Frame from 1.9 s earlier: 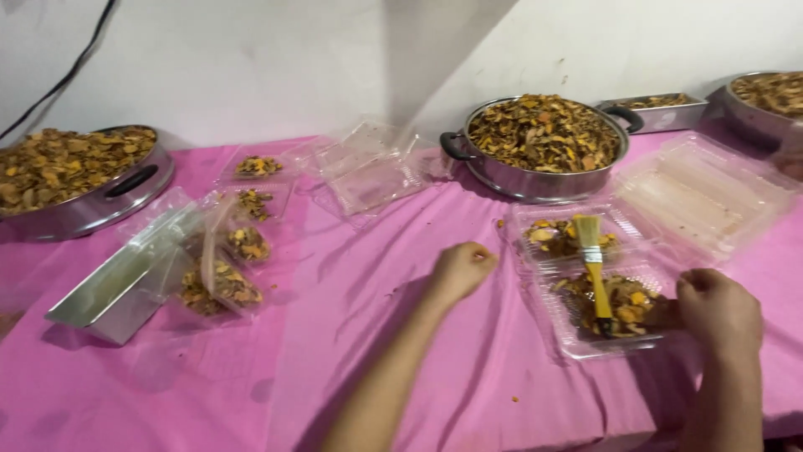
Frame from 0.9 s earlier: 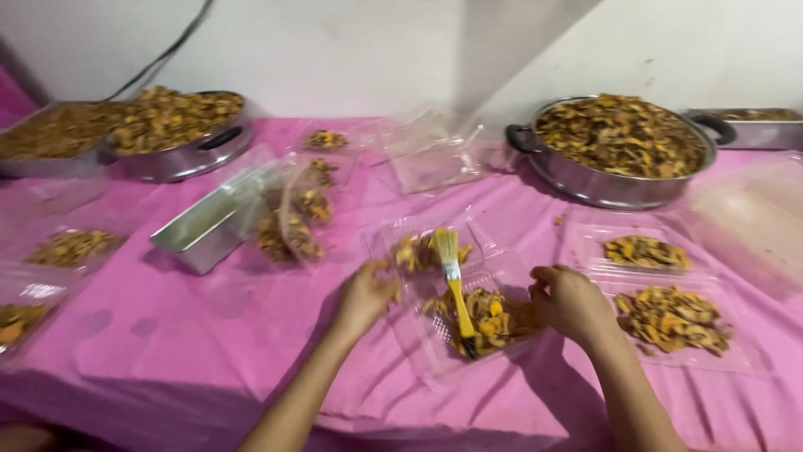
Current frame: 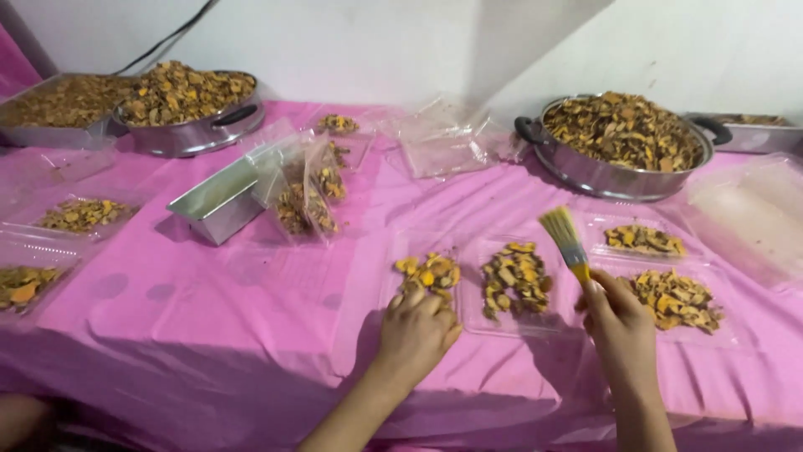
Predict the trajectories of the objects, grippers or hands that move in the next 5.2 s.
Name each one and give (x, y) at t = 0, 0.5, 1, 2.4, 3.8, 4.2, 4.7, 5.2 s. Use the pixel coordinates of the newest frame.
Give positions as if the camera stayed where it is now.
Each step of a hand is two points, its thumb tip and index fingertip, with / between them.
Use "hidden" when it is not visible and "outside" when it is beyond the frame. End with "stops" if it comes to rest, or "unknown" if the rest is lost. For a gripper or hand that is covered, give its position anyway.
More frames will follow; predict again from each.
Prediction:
clear plastic clamshell container of dried slices: (467, 282) (467, 287) (473, 296) (472, 303) (493, 295) stops
yellow-handled paintbrush: (583, 275) (608, 280) (559, 294) (539, 287) (530, 353) (514, 353) (575, 348) (544, 350)
oval orange dried slice: hidden hidden hidden hidden (461, 283) (479, 275) (442, 266) (442, 266)
left hand: (459, 327)/(447, 320) (467, 351)/(454, 342) (401, 313)/(389, 286) (448, 317)/(449, 309) (454, 288)/(462, 285) (469, 276)/(479, 272) (455, 307)/(431, 313) (465, 286)/(471, 289)
right hand: (585, 291)/(580, 270) (585, 331)/(596, 295) (544, 368)/(553, 311) (537, 332)/(532, 306) (554, 379)/(538, 368) (547, 368)/(530, 372) (610, 365)/(590, 361) (556, 381)/(547, 377)

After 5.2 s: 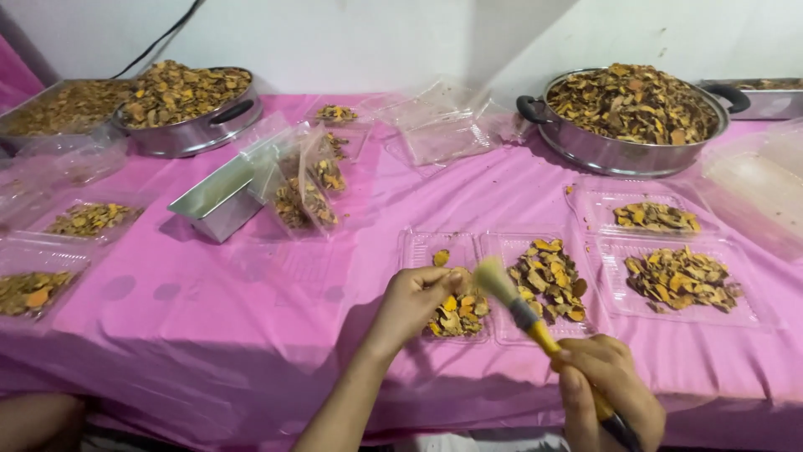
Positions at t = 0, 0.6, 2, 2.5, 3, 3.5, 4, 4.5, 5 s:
yellow-handled paintbrush: (545, 339) (557, 346) (508, 354) (582, 341) (564, 329) (539, 344) (580, 345) (580, 345) (522, 340)
pale round dried slice: (460, 279) (469, 236) (443, 242) stops
left hand: (462, 277)/(470, 279) (468, 233)/(470, 244) (457, 276)/(471, 276) (467, 290)/(472, 279) (469, 275)/(477, 268) (456, 249)/(462, 235) (474, 293)/(470, 294) (479, 282)/(487, 282) (469, 286)/(476, 278)
right hand: (555, 372)/(546, 368) (590, 372)/(571, 364) (541, 367)/(524, 369) (615, 356)/(598, 349) (583, 358)/(570, 341) (566, 360)/(547, 360) (609, 358)/(594, 350) (613, 363)/(596, 353) (548, 365)/(540, 358)

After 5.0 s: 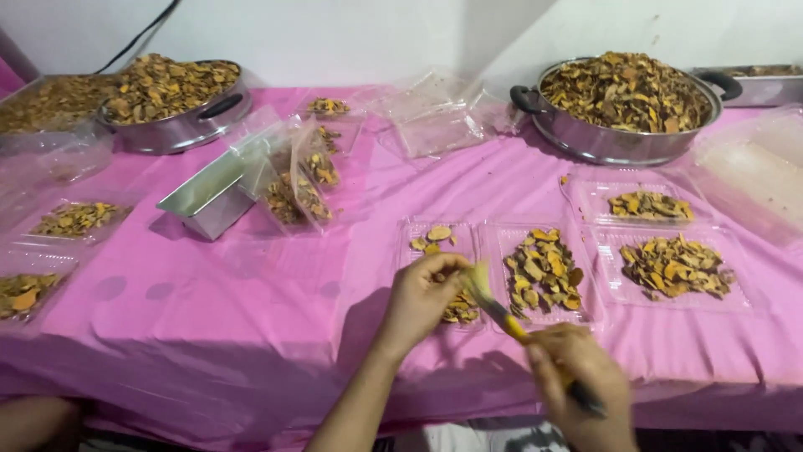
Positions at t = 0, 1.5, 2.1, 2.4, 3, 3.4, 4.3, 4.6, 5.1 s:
yellow-handled paintbrush: (518, 331) (550, 336) (576, 350) (555, 332) (551, 325) (567, 332) (574, 342) (573, 340) (567, 343)
left hand: (464, 278)/(471, 271) (463, 273)/(469, 264) (449, 295)/(436, 305) (455, 278)/(464, 268) (455, 278)/(468, 264) (425, 239)/(442, 232) (459, 297)/(466, 286) (458, 289)/(461, 294) (456, 310)/(434, 312)
right hand: (544, 356)/(536, 349) (574, 356)/(554, 356) (610, 367)/(594, 358) (579, 357)/(565, 340) (562, 351)/(546, 348) (595, 346)/(580, 338) (598, 353)/(585, 347) stops

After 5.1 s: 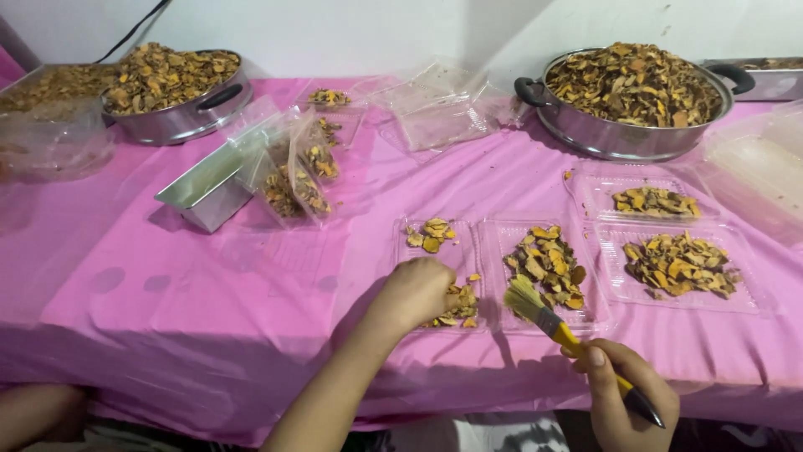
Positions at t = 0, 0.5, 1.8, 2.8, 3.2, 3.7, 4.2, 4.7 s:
yellow-handled paintbrush: (568, 340) (541, 322) (585, 343) (587, 352) (555, 337) (533, 345) (590, 346) (576, 342)
left hand: (456, 305)/(435, 307) (468, 280)/(469, 257) (442, 313)/(435, 297) (433, 304)/(436, 309) (442, 278)/(449, 286) (443, 265)/(457, 275) (473, 291)/(465, 275) (471, 292)/(479, 288)
right hand: (595, 353)/(583, 346) (555, 351)/(545, 338) (621, 358)/(599, 350) (619, 366)/(599, 362) (580, 357)/(562, 344) (557, 363)/(538, 364) (626, 368)/(610, 351) (598, 366)/(577, 356)

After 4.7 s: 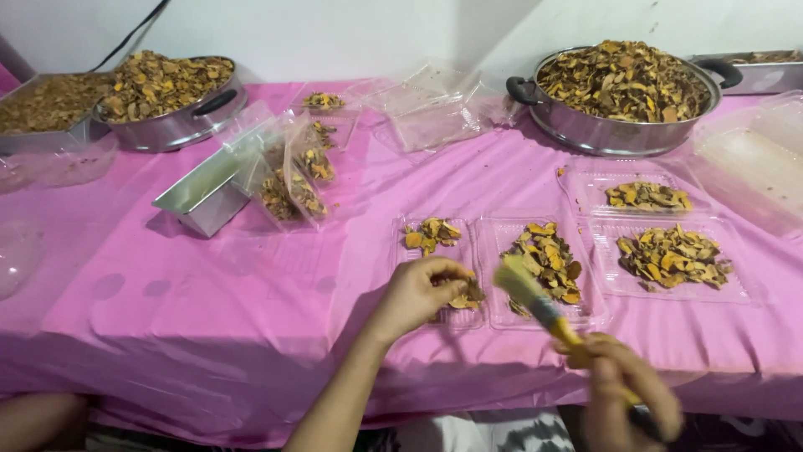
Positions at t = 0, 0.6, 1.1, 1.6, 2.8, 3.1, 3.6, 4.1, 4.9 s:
yellow-handled paintbrush: (567, 334) (513, 323) (561, 336) (569, 339) (547, 338) (573, 343) (540, 320) (559, 336) (581, 343)
left hand: (465, 289)/(473, 285) (450, 274)/(457, 262) (413, 227)/(424, 224) (464, 297)/(445, 307) (408, 247)/(424, 222) (435, 295)/(434, 307) (453, 271)/(464, 260) (443, 243)/(437, 223) (470, 302)/(467, 295)
right hand: (589, 357)/(569, 348) (529, 351)/(520, 341) (587, 353)/(573, 344) (597, 354)/(580, 348) (587, 353)/(574, 339) (614, 359)/(599, 351) (558, 345)/(530, 343) (593, 351)/(578, 336) (620, 357)/(601, 348)

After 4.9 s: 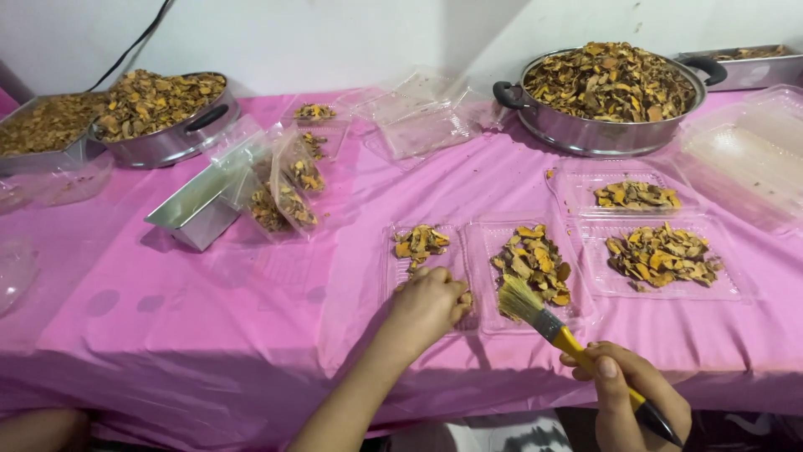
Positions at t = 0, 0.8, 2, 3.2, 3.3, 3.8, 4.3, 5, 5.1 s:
yellow-handled paintbrush: (568, 344) (560, 347) (553, 348) (530, 328) (541, 330) (533, 339) (536, 336) (515, 328) (520, 335)
orange dried slice: hidden hidden hidden hidden hidden hidden (431, 288) (451, 270) (464, 255)
left hand: (462, 305)/(459, 298) (446, 310)/(443, 311) (423, 307)/(430, 317) (412, 222)/(413, 203) (408, 222)/(410, 202) (421, 309)/(408, 297) (427, 286)/(412, 304) (448, 267)/(450, 278) (454, 251)/(458, 260)
right hand: (606, 357)/(588, 348) (593, 357)/(575, 359) (588, 358)/(571, 356) (544, 350)/(533, 338) (561, 350)/(547, 342) (556, 356)/(544, 351) (562, 354)/(545, 348) (544, 361)/(531, 346) (550, 356)/(532, 353)

